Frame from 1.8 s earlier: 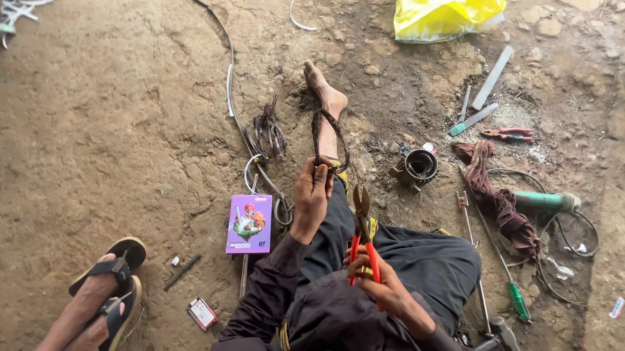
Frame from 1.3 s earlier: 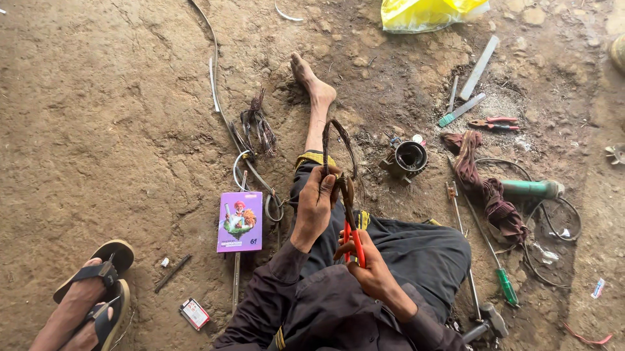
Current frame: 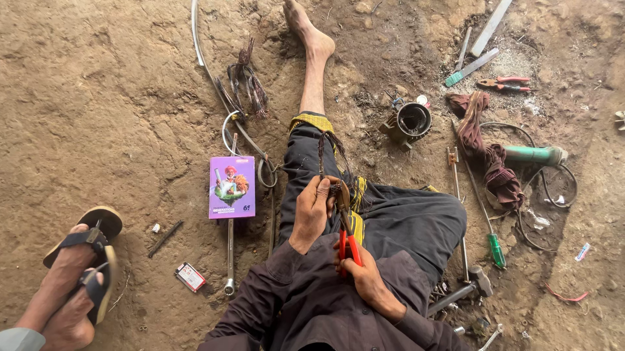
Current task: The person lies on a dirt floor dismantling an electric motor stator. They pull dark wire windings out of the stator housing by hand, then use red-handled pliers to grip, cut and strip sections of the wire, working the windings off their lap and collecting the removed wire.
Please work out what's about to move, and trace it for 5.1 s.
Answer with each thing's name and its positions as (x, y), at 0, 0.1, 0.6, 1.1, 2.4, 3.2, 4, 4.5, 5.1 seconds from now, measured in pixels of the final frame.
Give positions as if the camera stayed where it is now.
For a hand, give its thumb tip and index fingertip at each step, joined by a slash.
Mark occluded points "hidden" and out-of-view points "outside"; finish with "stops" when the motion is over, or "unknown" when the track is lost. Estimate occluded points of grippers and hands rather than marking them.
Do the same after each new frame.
red-handled cutting pliers: (347, 229) (347, 230) (349, 229) (350, 232) (352, 233) (358, 239) stops
loop of dark winding wire: (333, 164) (333, 164) (340, 163) (340, 165) (348, 174) (353, 178) (354, 184) (359, 190) (359, 182)
left hand: (326, 180)/(339, 186) (327, 181)/(339, 186) (332, 183)/(344, 187) (333, 184)/(344, 187) (340, 192)/(346, 194) (343, 195)/(351, 199) (346, 199)/(351, 202) (345, 202)/(343, 200) (349, 200)/(352, 200)
right hand: (345, 263)/(337, 248) (345, 262)/(338, 249) (348, 264)/(336, 242) (350, 259)/(341, 252) (354, 269)/(345, 249) (353, 268)/(348, 257) (354, 269)/(349, 260) (355, 272)/(348, 256) (354, 268)/(353, 264)

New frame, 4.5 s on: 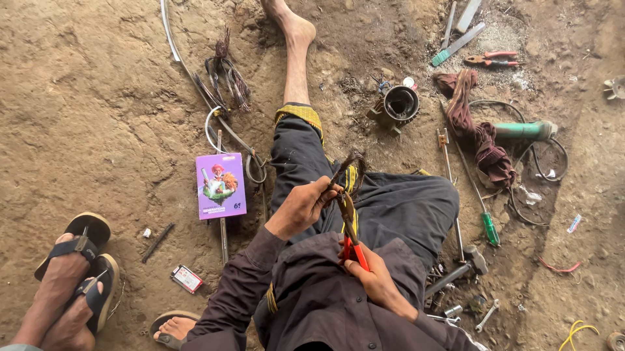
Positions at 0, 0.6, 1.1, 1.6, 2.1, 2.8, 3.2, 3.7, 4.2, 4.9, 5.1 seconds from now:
loop of dark winding wire: (347, 178) (347, 170) (340, 166) (346, 167) (345, 169) (339, 165) (340, 164) (339, 174) (340, 173) (346, 171) (347, 171)
left hand: (333, 192)/(332, 190) (337, 189)/(341, 189) (332, 185)/(339, 187) (338, 188)/(346, 189) (338, 191)/(344, 190) (335, 187)/(334, 186) (336, 188)/(334, 191) (330, 194)/(331, 196) stops
right hand: (349, 261)/(341, 246) (348, 257)/(347, 253) (352, 273)/(341, 241) (351, 264)/(345, 247) (351, 261)/(345, 254) (353, 258)/(353, 234) (353, 263)/(343, 238) (349, 268)/(337, 250) (348, 265)/(343, 254) (351, 260)/(344, 243) (350, 265)/(342, 242)

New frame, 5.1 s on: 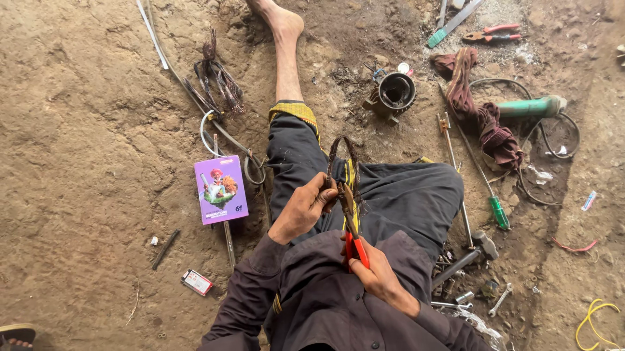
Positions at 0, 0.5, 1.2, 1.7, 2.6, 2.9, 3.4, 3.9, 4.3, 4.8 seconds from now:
red-handled cutting pliers: (352, 229) (353, 232) (353, 230) (350, 226) (353, 230) (352, 229) (351, 226) (353, 226) (356, 235) (388, 219)
loop of dark winding wire: (342, 167) (343, 166) (342, 167) (342, 166) (341, 164) (340, 167) (341, 169) (339, 168) (297, 139) (313, 163)
left hand: (334, 189)/(332, 194) (334, 189)/(333, 195) (335, 193)/(333, 197) (335, 190)/(338, 196) (334, 189)/(337, 197) (335, 190)/(334, 192) (331, 191)/(330, 188) (329, 189)/(332, 189) (303, 161)/(306, 161) (298, 164)/(303, 162)
right hand: (353, 261)/(344, 239) (354, 260)/(346, 247) (354, 256)/(347, 241) (352, 262)/(341, 231) (356, 261)/(348, 240) (356, 261)/(345, 232) (358, 261)/(348, 236) (357, 254)/(355, 237) (360, 271)/(351, 239) (387, 263)/(373, 224)

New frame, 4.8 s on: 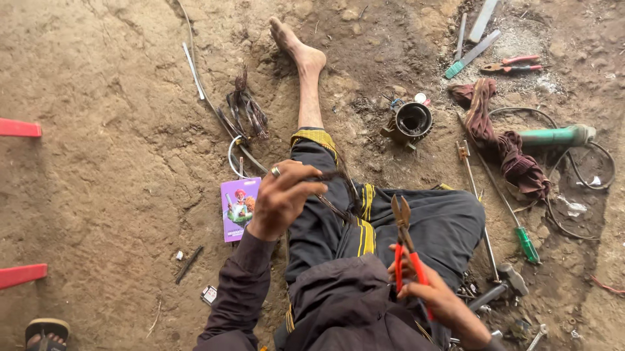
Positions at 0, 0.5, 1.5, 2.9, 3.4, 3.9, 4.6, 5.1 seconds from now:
red-handled cutting pliers: (405, 246) (380, 246) (383, 243) (380, 242) (382, 241) (382, 239) stops
loop of dark winding wire: (330, 187) (353, 196) (365, 200) (368, 199) (371, 200) (367, 200) (374, 192) (374, 195)
left hand: (316, 188)/(320, 186) (336, 201)/(344, 195) (348, 198)/(364, 194) (369, 214)/(368, 214) (369, 215)/(369, 214) (352, 204)/(358, 217) (369, 196)/(371, 200) (366, 200)/(372, 203)
right hand: (404, 291)/(390, 250) (388, 278)/(385, 240) (390, 269)/(383, 242) (380, 274)/(374, 247) (378, 272)/(373, 247) (389, 281)/(361, 246) (378, 272)/(367, 248) (372, 258)/(366, 243)

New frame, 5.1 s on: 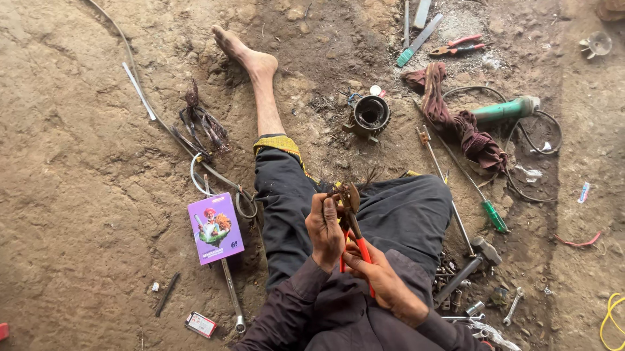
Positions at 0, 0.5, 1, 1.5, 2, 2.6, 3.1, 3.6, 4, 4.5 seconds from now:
red-handled cutting pliers: (353, 232) (360, 245) (349, 246) (316, 207) (339, 221) (345, 221) (349, 217) (346, 221) (341, 229) (348, 230)
loop of dark winding wire: (339, 193) (356, 205) (331, 209) (326, 199) (321, 189) (324, 193) (330, 192) (329, 191) stops
left hand: (331, 199)/(338, 202) (347, 212)/(348, 212) (334, 216)/(336, 216) (273, 184)/(284, 183) (313, 196)/(319, 193) (319, 195)/(323, 194) (326, 196)/(328, 194) (323, 196)/(327, 196) (313, 195)/(322, 195) (317, 196)/(326, 198)
right hand: (348, 255)/(341, 241) (351, 270)/(346, 254) (341, 273)/(337, 263) (319, 244)/(308, 224) (342, 256)/(334, 230) (345, 251)/(338, 239) (348, 246)/(342, 236) (345, 254)/(332, 233) (346, 267)/(332, 242) (345, 254)/(342, 250)

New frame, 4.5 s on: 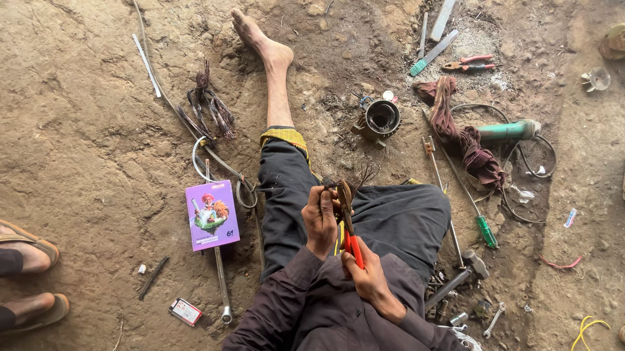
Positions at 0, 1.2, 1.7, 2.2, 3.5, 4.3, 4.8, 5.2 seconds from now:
red-handled cutting pliers: (350, 230) (366, 218) (357, 204) (337, 204) (321, 195) (306, 198) (286, 194) (275, 198)
loop of dark winding wire: (336, 186) (309, 191) (324, 187) hidden hidden (348, 242) (352, 209) (316, 203)
left hand: (327, 192)/(335, 195) (291, 151)/(300, 160) (318, 186)/(314, 181) (335, 201)/(336, 199) (324, 204)/(320, 206) (304, 192)/(323, 209) (299, 187)/(314, 195) (268, 187)/(269, 190)
right hand: (345, 254)/(342, 250) (376, 268)/(339, 240) (350, 243)/(354, 202) (350, 238)/(364, 213) (345, 236)/(334, 241) (390, 249)/(368, 249) (408, 199)/(389, 199) (369, 178)/(352, 183)

